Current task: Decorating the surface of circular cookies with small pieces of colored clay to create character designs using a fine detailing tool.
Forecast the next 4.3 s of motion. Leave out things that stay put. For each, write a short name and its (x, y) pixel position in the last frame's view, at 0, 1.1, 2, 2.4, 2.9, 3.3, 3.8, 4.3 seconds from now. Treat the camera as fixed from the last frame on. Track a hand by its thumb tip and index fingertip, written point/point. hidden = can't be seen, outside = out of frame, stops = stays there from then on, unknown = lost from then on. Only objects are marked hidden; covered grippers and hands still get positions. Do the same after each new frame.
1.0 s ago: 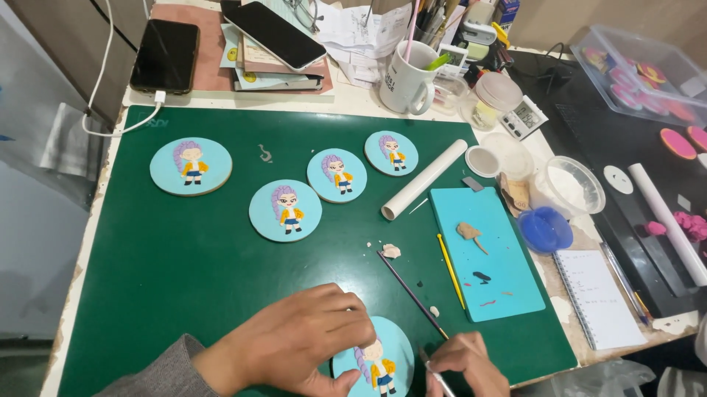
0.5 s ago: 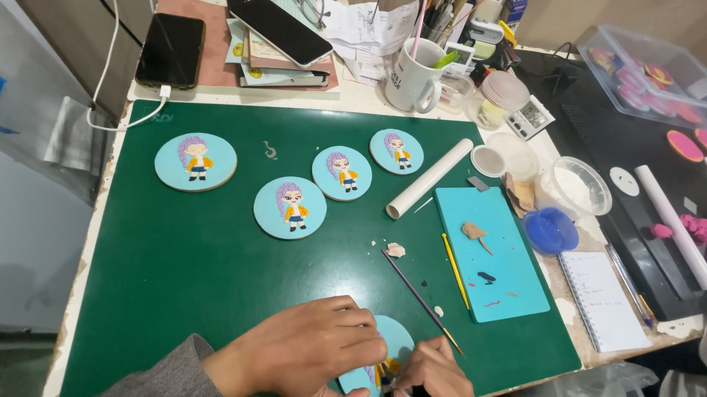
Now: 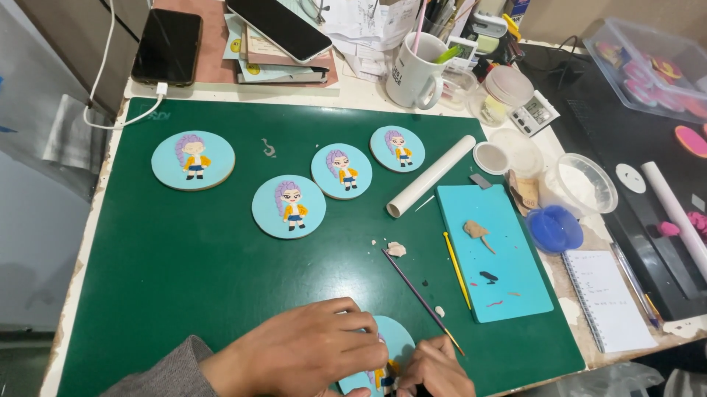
silver craft knife: hidden hidden hidden hidden (428, 395) (445, 366) (538, 384) (548, 346)
left hand: (380, 388)/(364, 364) (374, 374)/(368, 370) (370, 369)/(369, 366) (371, 369)/(367, 363) (371, 365)/(370, 363) (369, 346)/(377, 336) (348, 309)/(367, 307) (349, 309)/(366, 309)
right hand: (401, 362)/(402, 396) (404, 358)/outside (415, 366)/outside (416, 366)/outside (410, 371)/(409, 394) (449, 368)/(441, 357) (506, 343)/(495, 332) (521, 308)/(521, 294)

